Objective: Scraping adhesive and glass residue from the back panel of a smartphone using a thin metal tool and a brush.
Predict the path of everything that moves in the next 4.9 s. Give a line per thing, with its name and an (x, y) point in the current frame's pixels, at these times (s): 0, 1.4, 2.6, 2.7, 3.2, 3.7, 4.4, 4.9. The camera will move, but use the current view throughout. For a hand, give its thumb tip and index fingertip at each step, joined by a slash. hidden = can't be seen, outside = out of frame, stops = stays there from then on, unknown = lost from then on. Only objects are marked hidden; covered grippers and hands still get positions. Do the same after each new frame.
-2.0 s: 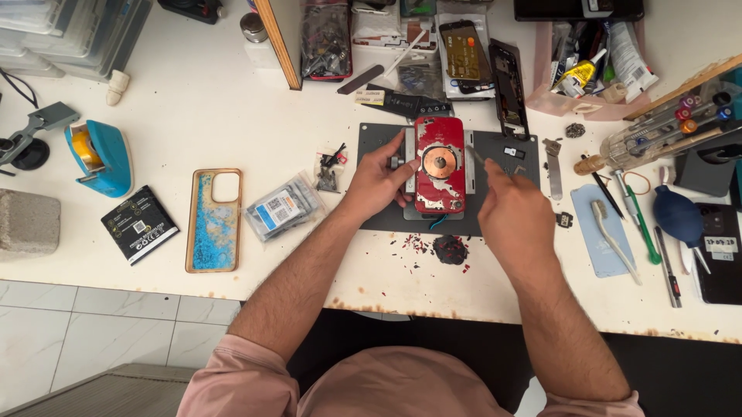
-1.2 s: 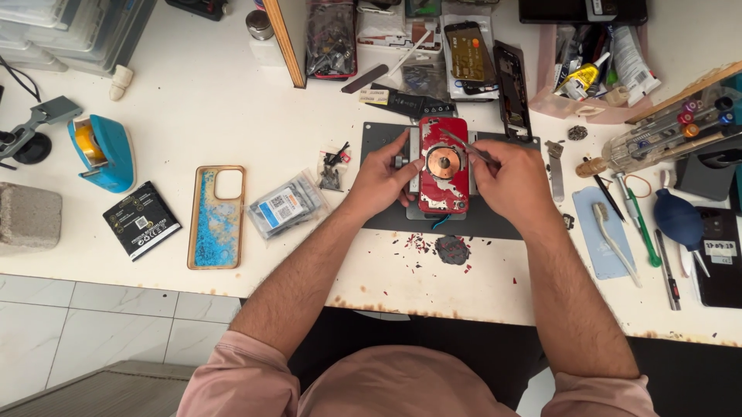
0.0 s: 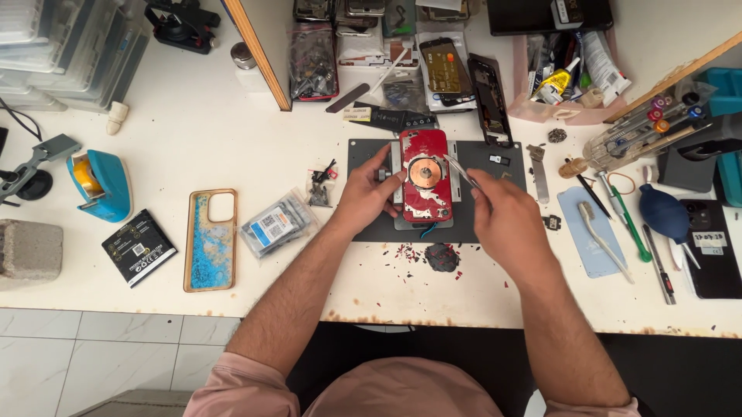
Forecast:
thin metal scraping tool: (471, 181) (455, 174) (455, 174) (453, 173) (453, 173) (453, 173) (458, 171) (464, 168)
right hand: (479, 189)/(474, 172) (470, 198)/(458, 177) (470, 197)/(457, 175) (469, 196)/(454, 174) (469, 195)/(452, 173) (472, 195)/(455, 172) (476, 198)/(459, 174) (474, 184)/(464, 169)

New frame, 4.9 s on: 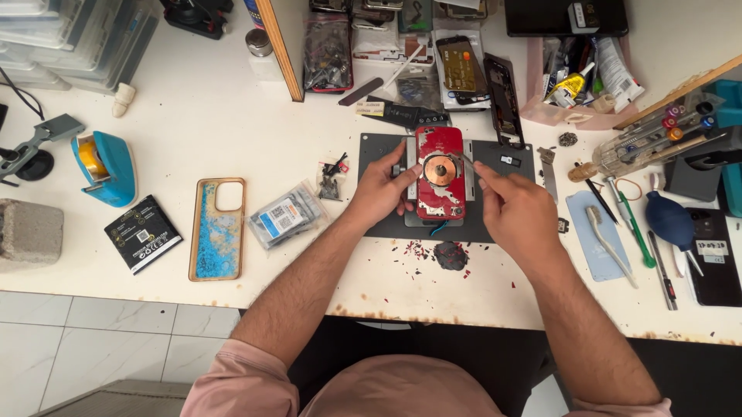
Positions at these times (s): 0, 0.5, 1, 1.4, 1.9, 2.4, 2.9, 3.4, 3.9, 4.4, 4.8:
thin metal scraping tool: (479, 167) (471, 171) (467, 168) (466, 165) (473, 173) (470, 168) (474, 170) (474, 165) (481, 163) (495, 173) (473, 175)
right hand: (488, 184)/(479, 168) (481, 183)/(470, 169) (483, 182)/(468, 170) (483, 183)/(466, 168) (474, 176)/(467, 166) (474, 176)/(468, 167) (476, 173)/(469, 163) (480, 167)/(473, 158) (483, 167)/(476, 156) (496, 179)/(491, 163) (480, 182)/(473, 170)

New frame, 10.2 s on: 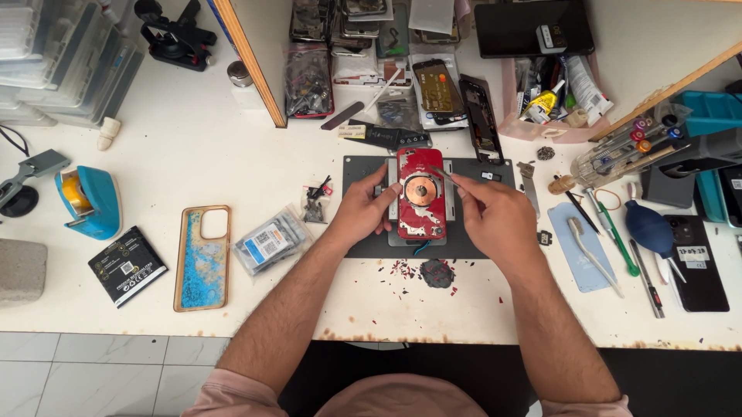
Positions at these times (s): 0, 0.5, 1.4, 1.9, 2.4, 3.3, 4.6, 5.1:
thin metal scraping tool: (458, 184) (445, 186) (449, 189) (444, 188) (444, 187) (451, 189) (468, 196) (460, 234)
right hand: (465, 190)/(455, 179) (454, 195)/(442, 182) (459, 197)/(449, 183) (457, 204)/(445, 188) (460, 202)/(446, 188) (463, 197)/(456, 185) (472, 199)/(465, 188) (466, 239)/(462, 225)

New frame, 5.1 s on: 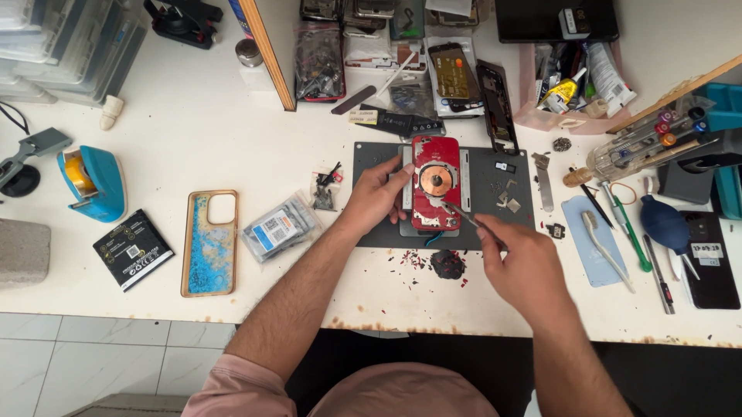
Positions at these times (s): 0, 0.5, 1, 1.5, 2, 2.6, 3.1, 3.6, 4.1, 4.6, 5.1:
thin metal scraping tool: (478, 226) (474, 232) (535, 222) (499, 228) (511, 241) (511, 241) (511, 241) (511, 241) (511, 241) (511, 237) (501, 242)
left hand: (410, 170)/(405, 162) (409, 171)/(409, 163) (402, 160)/(393, 149) (391, 156)/(389, 154) (442, 220)/(446, 180) (457, 264)/(496, 233) (470, 219)/(482, 205) (421, 186)/(402, 174) (376, 165)/(375, 183) (378, 166)/(377, 175) (393, 175)/(379, 150)
right hand: (482, 231)/(478, 216) (480, 240)/(477, 227) (518, 208)/(522, 205) (494, 231)/(496, 224) (488, 273)/(517, 178) (454, 316)/(415, 261) (427, 259)/(427, 249) (457, 209)/(491, 167) (491, 214)/(488, 191) (498, 245)/(494, 228) (616, 269)/(603, 262)

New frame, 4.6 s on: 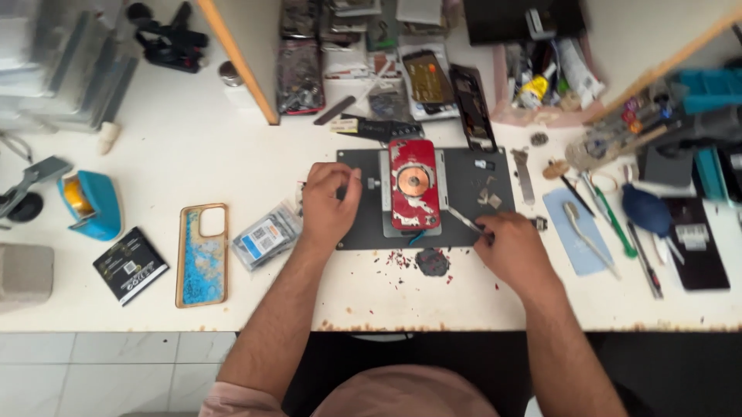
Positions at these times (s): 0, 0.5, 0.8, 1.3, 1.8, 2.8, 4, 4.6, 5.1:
thin metal scraping tool: (475, 228) (458, 232) stops
white toothbrush: (588, 241) (587, 243) (587, 210) (473, 164) (465, 172) (462, 217) (451, 240) (449, 243) (448, 248)
left hand: (354, 170)/(354, 178) (369, 177)/(358, 155) (377, 179)/(375, 169) (386, 188)/(383, 174) (390, 193)/(387, 173) stops
right hand: (481, 240)/(476, 224) (600, 257)/(589, 251) (585, 226)/(586, 215) (479, 167)/(471, 150) (476, 179)/(464, 165) (472, 220)/(462, 206) (459, 244)/(452, 230) (462, 248)/(453, 235) (461, 249)/(451, 237)

